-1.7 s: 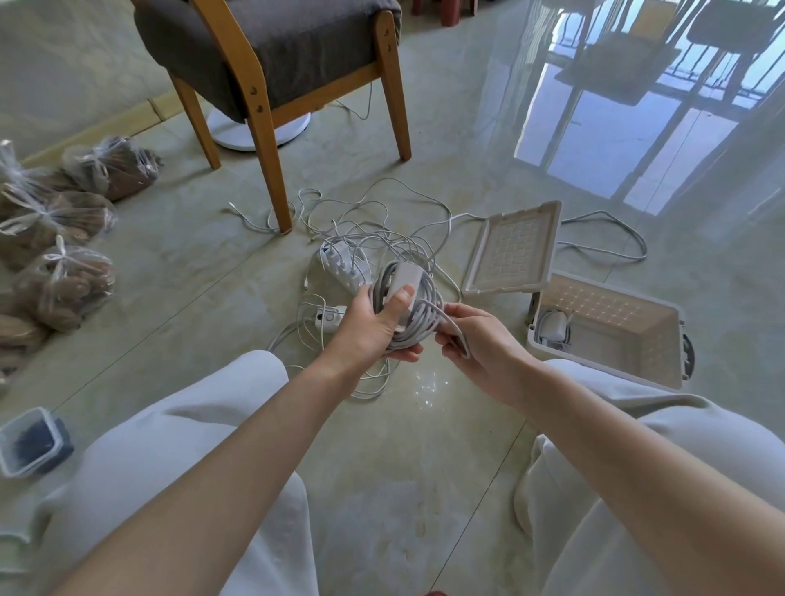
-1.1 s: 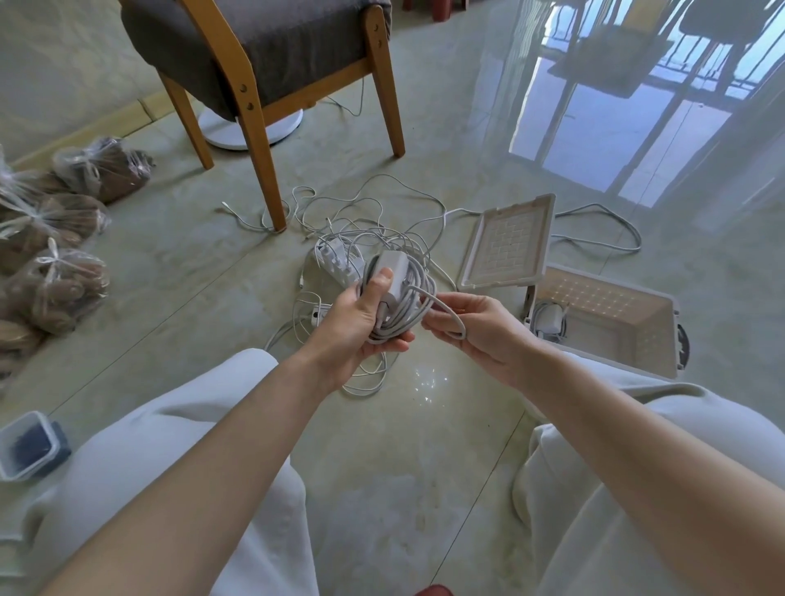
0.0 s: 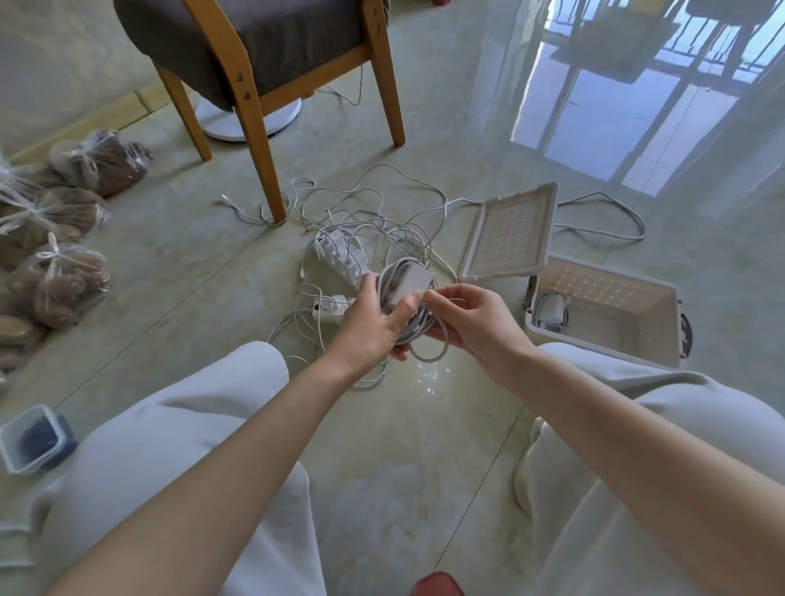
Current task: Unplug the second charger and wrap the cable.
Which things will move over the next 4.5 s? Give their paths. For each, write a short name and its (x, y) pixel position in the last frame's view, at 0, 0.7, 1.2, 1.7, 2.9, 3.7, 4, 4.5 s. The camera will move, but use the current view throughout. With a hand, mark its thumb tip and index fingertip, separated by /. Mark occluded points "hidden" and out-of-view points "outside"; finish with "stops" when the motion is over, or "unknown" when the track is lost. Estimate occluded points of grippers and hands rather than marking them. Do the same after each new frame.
small white charger with cable: (407, 295) (393, 271) (403, 294) (410, 300) (386, 295) (423, 291) (417, 289) (415, 286)
left hand: (418, 288)/(401, 282) (393, 257)/(389, 263) (409, 273)/(404, 286) (418, 286)/(404, 291) (390, 284)/(382, 293) (426, 282)/(422, 283) (417, 277)/(415, 284) (415, 274)/(414, 277)
right hand: (422, 292)/(424, 299) (406, 316)/(397, 320) (444, 278)/(438, 276) (426, 282)/(428, 284) (477, 316)/(467, 298) (444, 316)/(430, 321) (437, 310)/(430, 313) (432, 326)/(423, 311)

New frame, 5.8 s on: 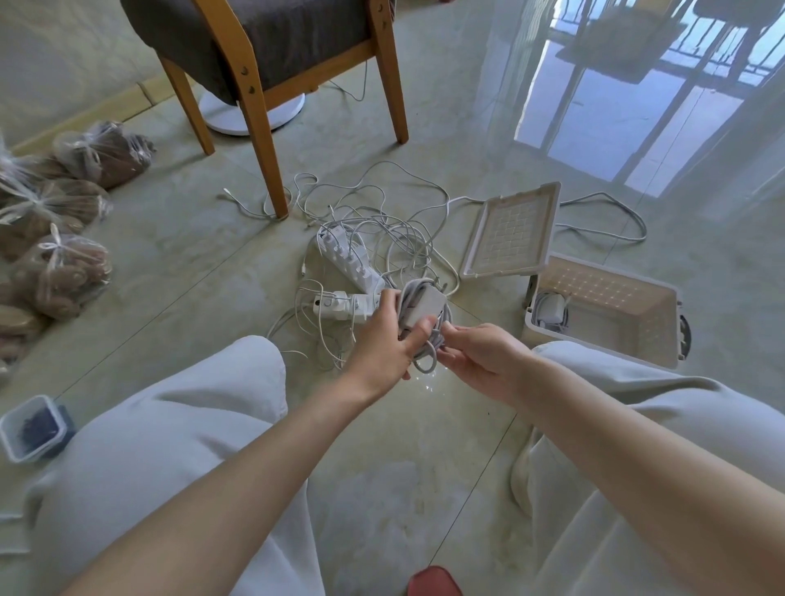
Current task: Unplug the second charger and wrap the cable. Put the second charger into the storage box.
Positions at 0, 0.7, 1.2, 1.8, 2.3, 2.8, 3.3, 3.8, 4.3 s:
small white charger with cable: (422, 315) (409, 301) (408, 294) (435, 313) (427, 326) (439, 272) (485, 236) (571, 290) (586, 308)
left hand: (432, 312)/(414, 307) (413, 285)/(409, 296) (407, 277)/(412, 302) (443, 305)/(427, 307) (431, 305)/(429, 330) (445, 263)/(445, 265) (489, 256)/(481, 241) (526, 294)/(529, 280) (537, 295)/(526, 283)
right hand: (435, 323)/(419, 325) (440, 293)/(423, 304) (437, 292)/(427, 298) (447, 309)/(456, 307) (447, 311)/(454, 314) (436, 258)/(456, 265) (446, 236)/(464, 240) (551, 290)/(581, 292) (571, 306)/(608, 308)

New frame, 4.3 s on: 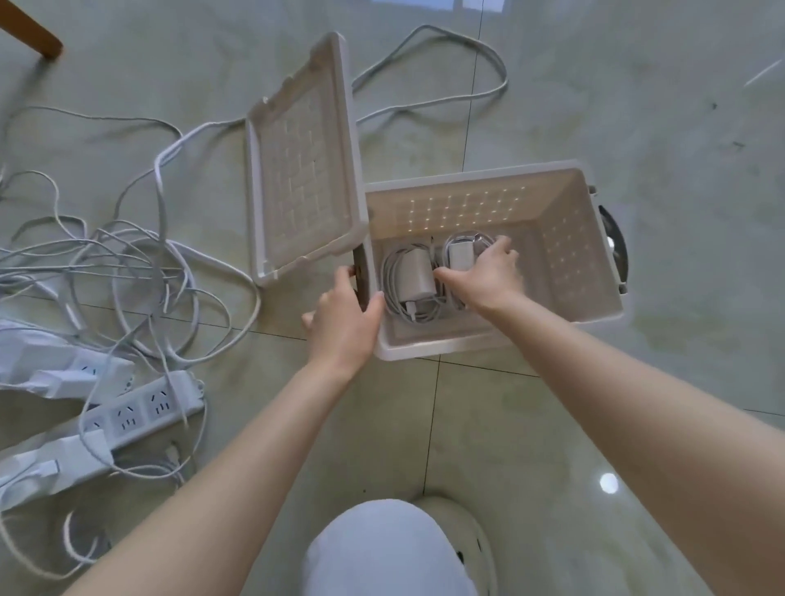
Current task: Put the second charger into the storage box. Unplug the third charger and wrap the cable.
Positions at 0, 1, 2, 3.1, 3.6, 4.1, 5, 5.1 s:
small white charger with cable: (462, 257) (359, 288) stops
large white charger with cable: (81, 456) (81, 456) (81, 456) (103, 446) (66, 443) outside hidden hidden
beige storage box with hinged lid: (491, 258) (375, 285) (381, 275) stops
left hand: (376, 283)/(352, 262) (252, 306)/(232, 293) (27, 514)/(46, 445) (56, 492)/(44, 443) (60, 475)/(31, 429) outside unknown
right hand: (438, 266)/(494, 239) (355, 317)/(375, 278) (71, 484)/(3, 459) (74, 491)/(60, 450) (36, 492)/(7, 447) outside unknown

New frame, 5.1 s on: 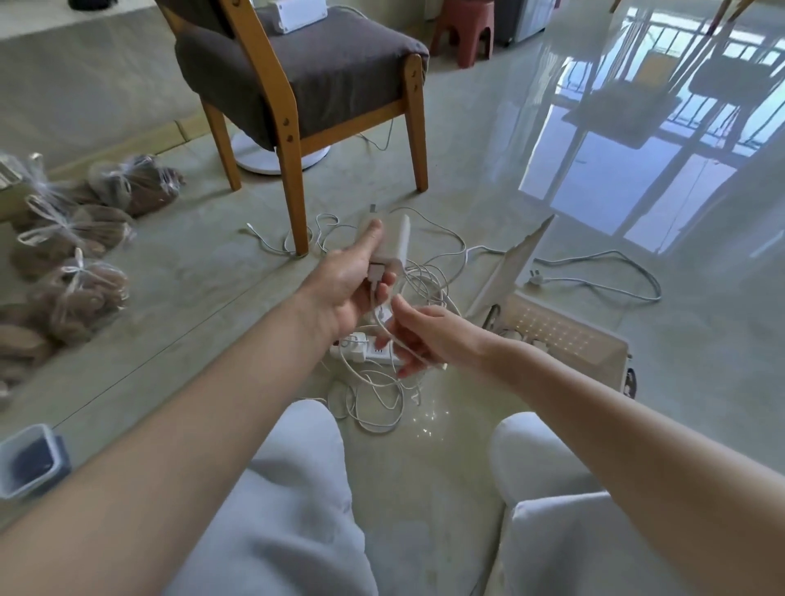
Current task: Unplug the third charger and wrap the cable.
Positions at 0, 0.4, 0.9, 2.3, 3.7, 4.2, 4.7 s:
large white charger with cable: (386, 242) (423, 327) (383, 368) (379, 297) (406, 275) (410, 346) (391, 285)
left hand: (382, 221)/(389, 250) (438, 295)/(417, 330) (413, 361)/(380, 363) (379, 266)/(391, 297) (400, 248)/(428, 271) (445, 321)/(412, 335) (403, 274)/(378, 277)
right hand: (386, 299)/(380, 351) (417, 374)/(443, 393) (436, 341)/(449, 358) (419, 350)/(421, 371) (397, 374)/(391, 382) (446, 327)/(464, 345) (427, 326)/(429, 336)

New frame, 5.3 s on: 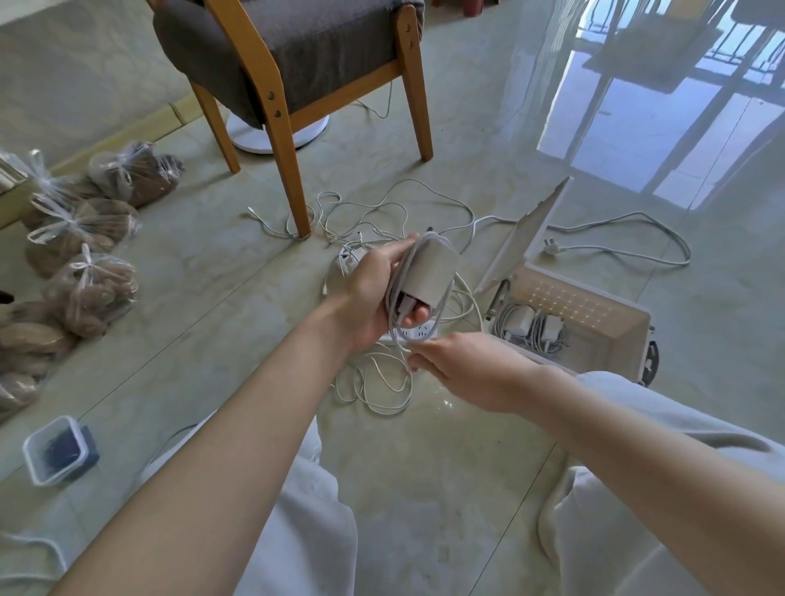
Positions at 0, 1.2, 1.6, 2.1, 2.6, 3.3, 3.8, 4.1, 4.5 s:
large white charger with cable: (427, 273) (389, 268) (407, 258) (418, 309) (392, 286) (412, 261) (418, 292) (408, 325) (396, 286)
left hand: (419, 234)/(443, 271) (395, 248)/(377, 258) (383, 231)/(422, 251) (431, 267)/(426, 302) (401, 282)/(383, 282) (390, 236)/(420, 256) (426, 242)/(436, 279) (424, 288)/(433, 299) (400, 277)/(386, 272)
right hand: (412, 352)/(405, 353) (416, 313)/(408, 307) (418, 354)/(395, 349) (450, 307)/(462, 330) (447, 282)/(475, 307) (399, 349)/(377, 330) (429, 324)/(432, 344) (440, 302)/(456, 322) (440, 293)/(444, 310)

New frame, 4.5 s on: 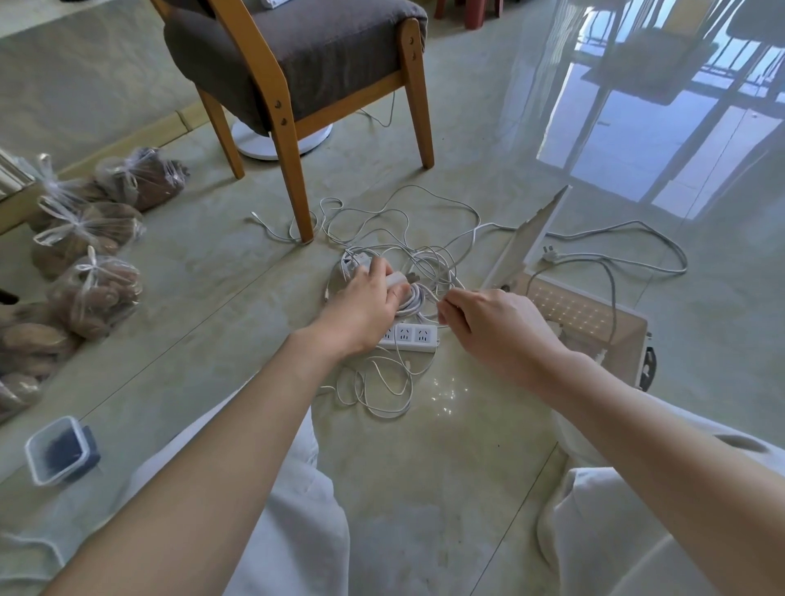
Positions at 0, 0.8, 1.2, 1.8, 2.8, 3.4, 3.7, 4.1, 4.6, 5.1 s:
large white charger with cable: (399, 289) (407, 268) (413, 286) (391, 301) (391, 256) (404, 286) (400, 294) (414, 290) (421, 286) (430, 279)
left hand: (403, 280)/(389, 275) (388, 242)/(422, 259) (415, 238)/(440, 271) (407, 287)/(378, 290) (366, 231)/(400, 245) (403, 234)/(426, 272) (405, 252)/(420, 289) (405, 241)/(433, 285) (407, 229)/(430, 270) (438, 251)/(424, 262)
right hand: (442, 295)/(446, 312) (405, 351)/(395, 347) (432, 338)/(425, 348) (439, 311)/(432, 320) (401, 374)/(394, 376) (412, 330)/(410, 329) (418, 299)/(415, 320) (428, 292)/(432, 317) (449, 283)/(447, 306) (447, 279)/(447, 308)

